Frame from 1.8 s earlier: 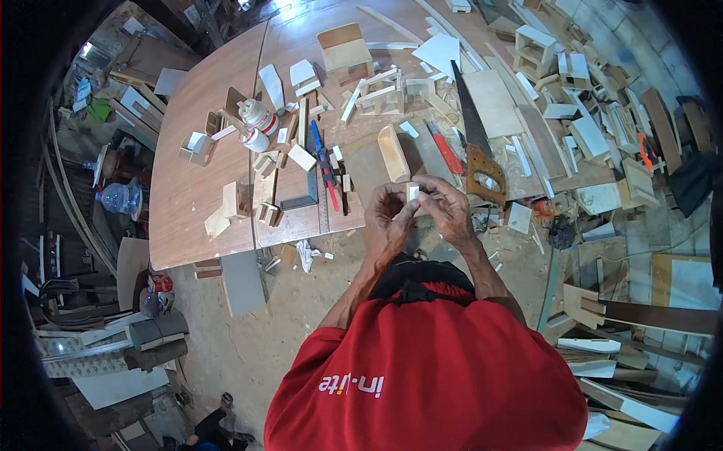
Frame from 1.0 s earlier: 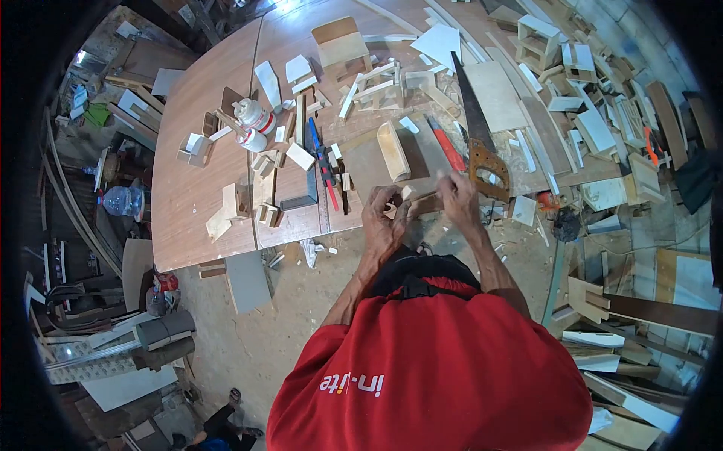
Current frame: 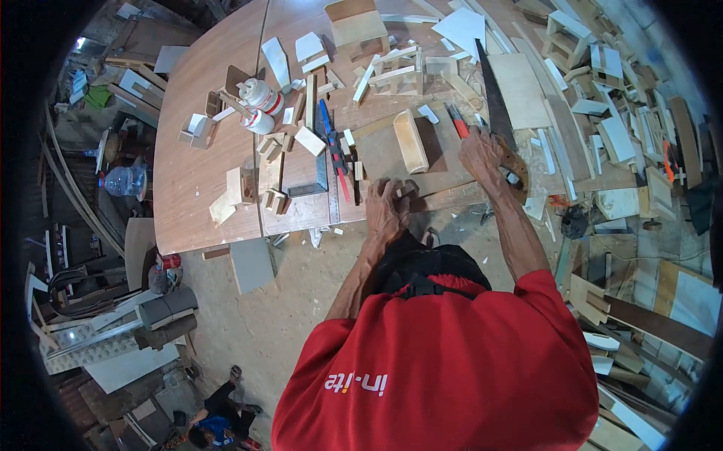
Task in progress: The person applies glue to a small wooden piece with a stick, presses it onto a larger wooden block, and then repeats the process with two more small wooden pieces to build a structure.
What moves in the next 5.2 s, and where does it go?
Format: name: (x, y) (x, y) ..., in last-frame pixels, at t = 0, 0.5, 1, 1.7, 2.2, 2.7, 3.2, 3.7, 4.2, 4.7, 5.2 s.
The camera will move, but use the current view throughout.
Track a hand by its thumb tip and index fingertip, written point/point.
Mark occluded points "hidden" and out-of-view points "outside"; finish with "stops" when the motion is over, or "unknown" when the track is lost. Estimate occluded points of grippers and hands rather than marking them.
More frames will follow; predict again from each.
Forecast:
small wooden block: (358, 170) (377, 173) (398, 176) (409, 177) (415, 179) (422, 172) (391, 160) (394, 147) (392, 135) (393, 131) (396, 131)
left hand: (404, 200)/(400, 183) (360, 173)/(356, 159) (396, 176)/(396, 167) (407, 199)/(399, 189) (413, 199)/(407, 190) (421, 192)/(418, 179) (394, 167)/(392, 163) (394, 145)/(395, 148) (388, 135)/(397, 136) (386, 130)/(395, 129) (389, 129)/(396, 129)
right hand: (466, 141)/(473, 134) (469, 146)/(477, 132) (410, 188)/(403, 166) (414, 188)/(413, 165) (417, 187)/(416, 173) (426, 180)/(434, 169) (444, 158)/(443, 156) (421, 146)/(429, 142) (409, 153)/(417, 142) (409, 146)/(423, 135) (412, 148)/(431, 133)

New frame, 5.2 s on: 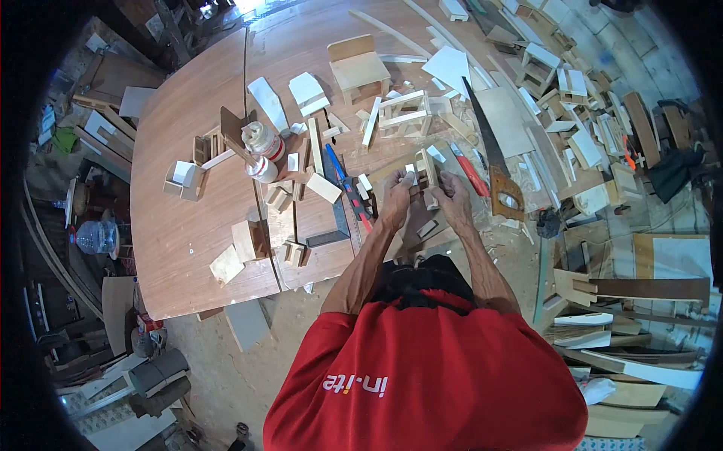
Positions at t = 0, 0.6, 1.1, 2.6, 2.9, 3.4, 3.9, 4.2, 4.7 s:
small wooden block: (411, 173) (414, 173) (412, 171) (405, 186) (401, 192) (413, 190) (395, 197) stops
larger wooden panel assembly: (428, 176) (432, 173) (432, 174) (425, 174) (427, 175) (424, 169) (411, 181) stops
left hand: (410, 172)/(414, 171) (412, 173)/(415, 172) (414, 171)/(415, 171) (409, 189)/(408, 188) (403, 194)/(403, 196) (413, 193)/(415, 194) (396, 200)/(399, 199) (394, 202)/(394, 204) (396, 200)/(395, 198)
right hand: (432, 188)/(443, 172) (434, 189)/(458, 163) (436, 183)/(443, 166) (443, 179)/(440, 171) (439, 177)/(441, 167) (435, 181)/(436, 169) (420, 201)/(423, 172) (425, 197)/(424, 169) (428, 198)/(430, 168)

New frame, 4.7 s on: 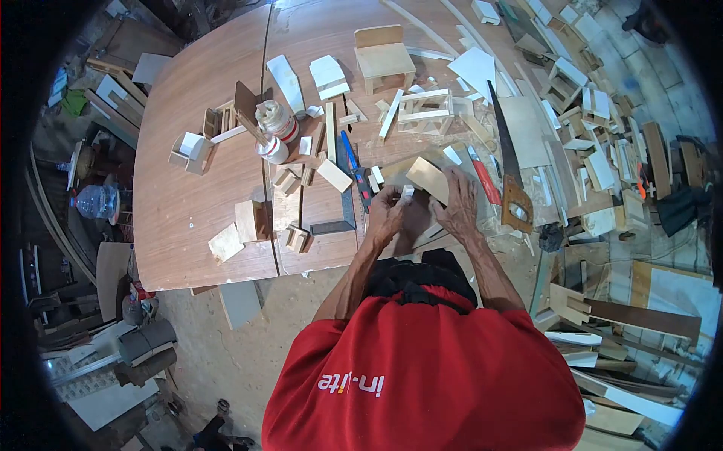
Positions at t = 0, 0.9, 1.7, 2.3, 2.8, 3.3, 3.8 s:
small wooden block: (408, 193) (377, 176) hidden hidden hidden hidden (315, 118)
flat wooden glue stick: hidden hidden hidden hidden hidden (267, 87) (384, 88)
left hand: (407, 197)/(407, 195) (363, 189)/(355, 177) (291, 166)/(283, 153) (283, 143)/(278, 136) (283, 145)/(278, 136) (284, 142)/(283, 127) (315, 127)/(309, 116)
right hand: (441, 199)/(447, 169) (404, 184)/(403, 182) (265, 109)/(261, 97) (267, 103)/(270, 99) (266, 101)/(274, 102) (280, 58)/(286, 59) (422, 106)/(419, 101)

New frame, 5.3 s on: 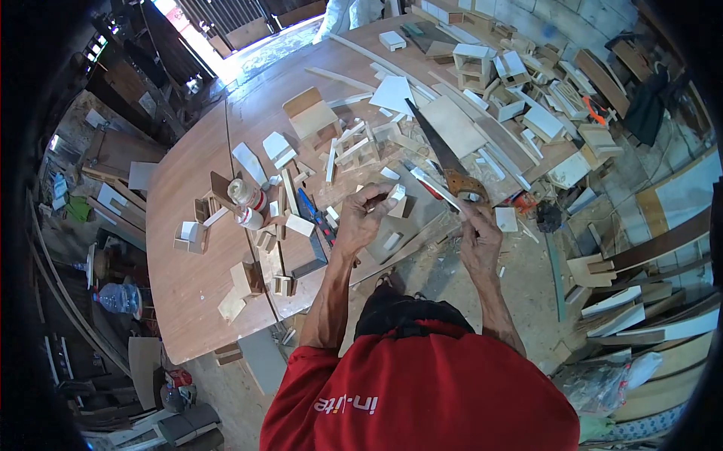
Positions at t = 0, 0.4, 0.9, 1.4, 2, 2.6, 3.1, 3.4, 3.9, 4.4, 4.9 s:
small wooden block: (396, 194) (392, 191) (394, 198) (366, 186) (344, 198) (349, 194) (351, 195) (352, 194) (355, 189) stops
flat wooden glue stick: (437, 188) (435, 210) (430, 203) (433, 201) (445, 179) (446, 163) (414, 168) (405, 173) stops
left hand: (393, 203)/(396, 193) (389, 199)/(390, 190) (390, 206)/(391, 197) (369, 194)/(371, 185) (351, 195)/(347, 183) (355, 190)/(349, 179) (359, 193)/(351, 182) stops
right hand: (463, 216)/(459, 198) (462, 232)/(457, 216) (461, 225)/(453, 208) (456, 218)/(451, 206) (465, 192)/(460, 189) (452, 184)/(446, 186) (416, 189)/(416, 189) (397, 194)/(407, 193) stops

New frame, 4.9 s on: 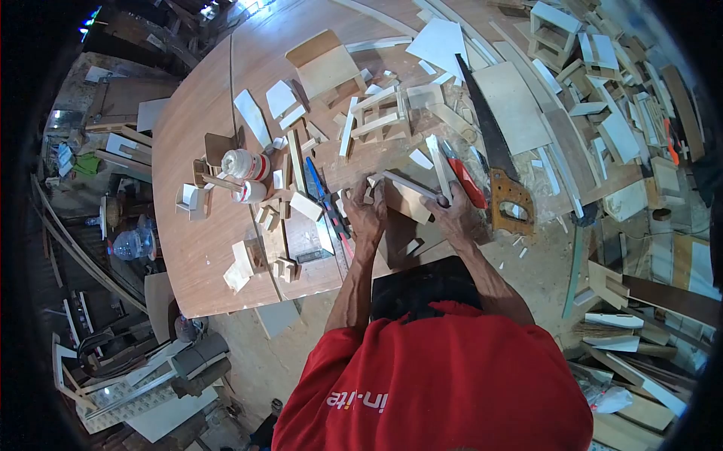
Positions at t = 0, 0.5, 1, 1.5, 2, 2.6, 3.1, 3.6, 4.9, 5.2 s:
small wooden block: (412, 246) (412, 246) (409, 241) (406, 236) (392, 261) (387, 275) (396, 283) (388, 264) (380, 260) (380, 253)
flat wooden glue stick: (439, 168) (440, 169) (464, 164) (470, 229) (438, 262) (451, 285) (459, 290) (457, 273) (404, 274) (399, 281)
left hand: (382, 187)/(372, 174) (384, 191)/(350, 171) (394, 237)/(382, 219) (395, 244)/(399, 227) (385, 284)/(385, 268) (387, 295)/(383, 284) (392, 302)/(385, 303) (387, 283)/(373, 266) (372, 276)/(369, 262) (376, 269)/(372, 254)
right hand: (423, 198)/(438, 194) (422, 198)/(437, 196) (466, 187)/(457, 184) (442, 253)/(445, 243) (399, 278)/(408, 256) (396, 294)/(409, 271) (401, 296)/(420, 267) (417, 279)/(422, 259) (418, 301)/(417, 282) (420, 308)/(418, 290)

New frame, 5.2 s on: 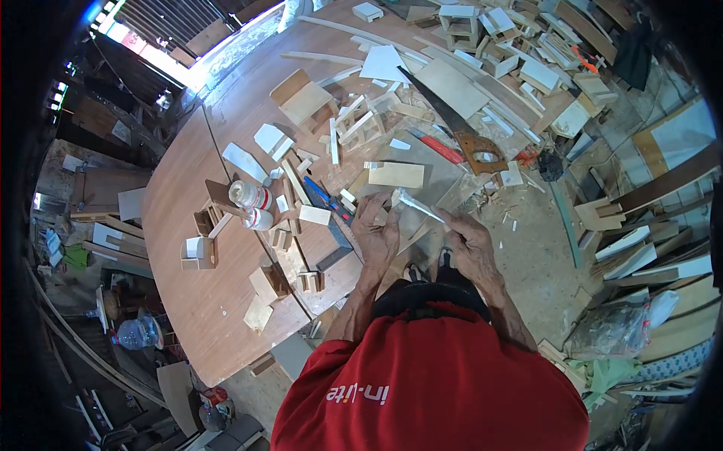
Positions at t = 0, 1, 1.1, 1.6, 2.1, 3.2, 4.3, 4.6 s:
small wooden block: (396, 198) (402, 198) (397, 197) (392, 194) (400, 178) (416, 167) stops
flat wooden glue stick: (421, 207) (423, 199) (421, 209) (446, 187) (447, 164) (447, 163) (432, 149) (429, 153)
left hand: (399, 208)/(391, 194) (402, 209)/(397, 193) (397, 209)/(392, 194) (393, 200)/(386, 187) (403, 184)/(396, 173) (415, 172)/(407, 143) (413, 176)/(406, 141) (414, 178)/(417, 158)
right hand: (447, 226)/(439, 206) (445, 218)/(436, 199) (445, 224)/(435, 208) (459, 205)/(452, 195) (461, 177)/(456, 184) (457, 178)/(449, 180) (430, 166)/(429, 168) (428, 170)/(427, 174)

